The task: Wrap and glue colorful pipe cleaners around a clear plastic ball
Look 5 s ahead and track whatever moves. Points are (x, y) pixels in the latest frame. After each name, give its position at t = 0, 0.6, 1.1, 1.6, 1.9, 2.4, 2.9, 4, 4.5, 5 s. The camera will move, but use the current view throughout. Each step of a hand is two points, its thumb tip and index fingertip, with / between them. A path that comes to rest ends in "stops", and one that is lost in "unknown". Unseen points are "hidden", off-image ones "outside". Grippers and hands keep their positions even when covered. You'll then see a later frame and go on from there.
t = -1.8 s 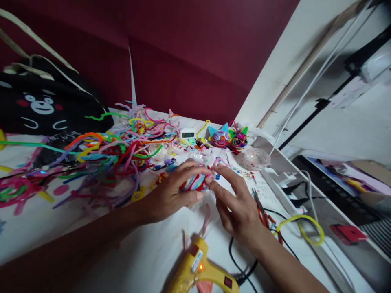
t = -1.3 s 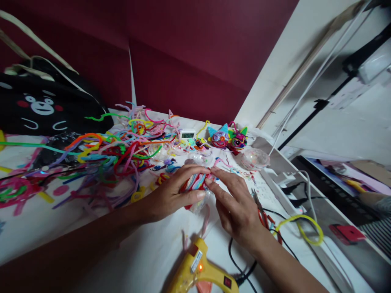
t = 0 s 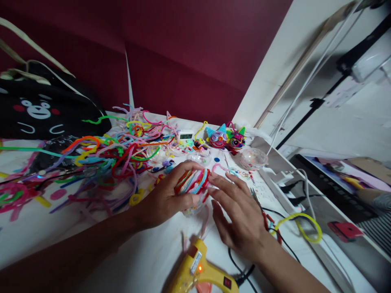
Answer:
clear plastic ball wrapped in colorful pipe cleaners: (193, 184) (197, 191) (197, 197) (197, 205) (198, 208) (199, 209) (199, 209) (205, 182) (213, 177) (210, 177)
left hand: (196, 196)/(202, 172) (194, 208)/(207, 177) (195, 216)/(210, 182) (192, 228)/(212, 188) (193, 236)/(213, 189) (195, 235)/(213, 188) (196, 224)/(210, 195) (197, 188)/(198, 167) (213, 177)/(209, 164) (218, 193)/(209, 167)
right hand: (218, 208)/(206, 193) (222, 196)/(223, 189) (218, 199)/(221, 191) (216, 209)/(221, 186) (217, 219)/(218, 185) (220, 214)/(212, 187) (220, 206)/(212, 184) (221, 189)/(223, 175) (223, 187)/(227, 173) (221, 191)/(222, 177)

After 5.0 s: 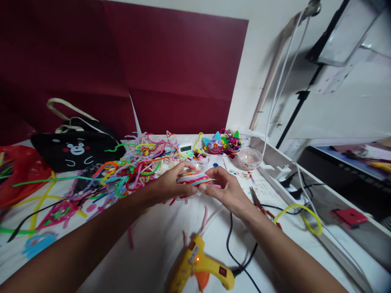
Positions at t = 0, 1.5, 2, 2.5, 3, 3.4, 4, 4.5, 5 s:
clear plastic ball wrapped in colorful pipe cleaners: (194, 179) (174, 173) (173, 171) (170, 169) (178, 177) (182, 183) stops
yellow hot glue gun: (194, 259) (193, 262) (193, 264) (218, 197) (246, 202) (244, 207) (240, 211) (237, 212) (241, 209)
long pink pipe cleaner: hidden (203, 169) (201, 169) (196, 167) (201, 178) (201, 188) hidden hidden hidden
left hand: (198, 190)/(195, 171) (178, 180)/(174, 160) (178, 180)/(173, 159) (174, 179)/(170, 158) (182, 189)/(177, 164) (185, 196)/(183, 167) (186, 198)/(184, 168) stops
right hand: (199, 188)/(206, 178) (218, 283)/(211, 267) (218, 272)/(208, 263) (223, 213)/(222, 205) (231, 214)/(239, 206) (235, 219)/(240, 210) (237, 219)/(235, 210) (238, 221)/(233, 210) (239, 215)/(238, 207)

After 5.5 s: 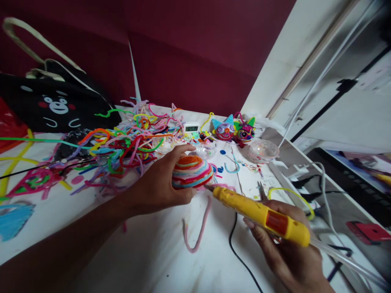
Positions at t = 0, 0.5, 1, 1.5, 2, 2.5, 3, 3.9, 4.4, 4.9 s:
yellow hot glue gun: (260, 215) (265, 213) (266, 211) (261, 218) (268, 214) (271, 207) (269, 213) (273, 207) (275, 207) (278, 208)
long pink pipe cleaner: hidden hidden hidden (220, 187) (215, 188) (210, 189) (211, 188) (212, 188) (214, 188) (221, 189)
right hand: (255, 223)/(255, 211) (259, 219)/(259, 209) (260, 215)/(262, 206) (257, 223)/(257, 211) (260, 221)/(261, 208) (263, 215)/(266, 207) (264, 221)/(263, 211) (264, 215)/(269, 206) stops

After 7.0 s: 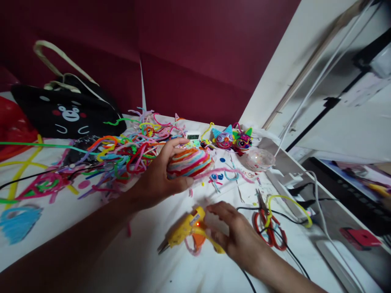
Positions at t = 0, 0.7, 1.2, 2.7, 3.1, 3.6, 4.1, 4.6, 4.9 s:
clear plastic ball wrapped in colorful pipe cleaners: (189, 163) (194, 170) (194, 172) (199, 175) (200, 177) (200, 185) (200, 189) (198, 198) (200, 194)
long pink pipe cleaner: (225, 169) (237, 170) (240, 177) (222, 180) (224, 182) (223, 189) hidden hidden hidden
left hand: (195, 180)/(189, 143) (197, 186)/(193, 151) (198, 187)/(198, 158) (197, 197)/(201, 157) (197, 199)/(202, 159) (196, 208)/(204, 165) (192, 208)/(206, 166) (184, 228)/(208, 173) (184, 219)/(207, 173)
right hand: (209, 228)/(205, 214) (223, 174)/(228, 169) (219, 172)/(226, 173) (223, 179)/(228, 176) (223, 184)/(227, 177) (228, 196)/(233, 181) (225, 197)/(220, 172) (231, 215)/(205, 173) (231, 209)/(209, 169)

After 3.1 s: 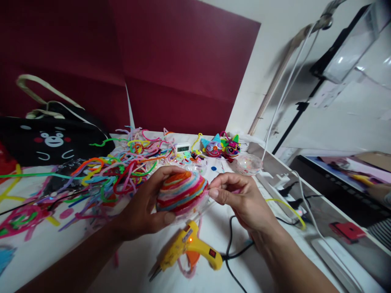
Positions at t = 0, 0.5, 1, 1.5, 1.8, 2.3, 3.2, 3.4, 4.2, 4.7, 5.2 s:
clear plastic ball wrapped in colorful pipe cleaners: (183, 194) (183, 201) (183, 206) (181, 216) (183, 211) (190, 195) (185, 193) (184, 193) (182, 192) (178, 183) (175, 179)
left hand: (181, 217)/(185, 175) (179, 226)/(187, 181) (172, 228)/(187, 182) (162, 251)/(190, 189) (163, 241)/(189, 189) (165, 209)/(183, 175) (190, 209)/(190, 178) (191, 208)/(191, 177) (188, 209)/(188, 182) (182, 198)/(181, 175) (182, 193)/(178, 170)
right hand: (206, 198)/(211, 190) (209, 210)/(216, 193) (208, 211)/(205, 185) (213, 229)/(190, 187) (213, 223)/(193, 184) (216, 207)/(196, 181) (189, 213)/(193, 181) (191, 212)/(194, 181) (195, 200)/(198, 183) (206, 269)/(207, 259) (210, 255)/(206, 253)

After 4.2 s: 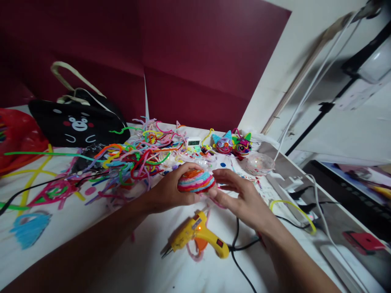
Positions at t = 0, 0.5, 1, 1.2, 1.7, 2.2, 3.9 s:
clear plastic ball wrapped in colorful pipe cleaners: (196, 181) (192, 173) (190, 169) (189, 167) (188, 162) (191, 165) (197, 172)
yellow hot glue gun: (195, 228) (195, 228) (197, 231) (205, 216) (221, 203) (272, 190) (260, 216)
left hand: (202, 197)/(201, 173) (196, 187)/(195, 166) (196, 182)/(193, 160) (195, 181)/(191, 159) (192, 172)/(188, 154) (195, 178)/(191, 157) (200, 189)/(198, 162)
right hand: (210, 190)/(212, 174) (213, 254)/(213, 246) (219, 243)/(214, 240) (229, 228)/(218, 217) (239, 226)/(234, 205) (257, 213)/(265, 202) (251, 229)/(252, 213)

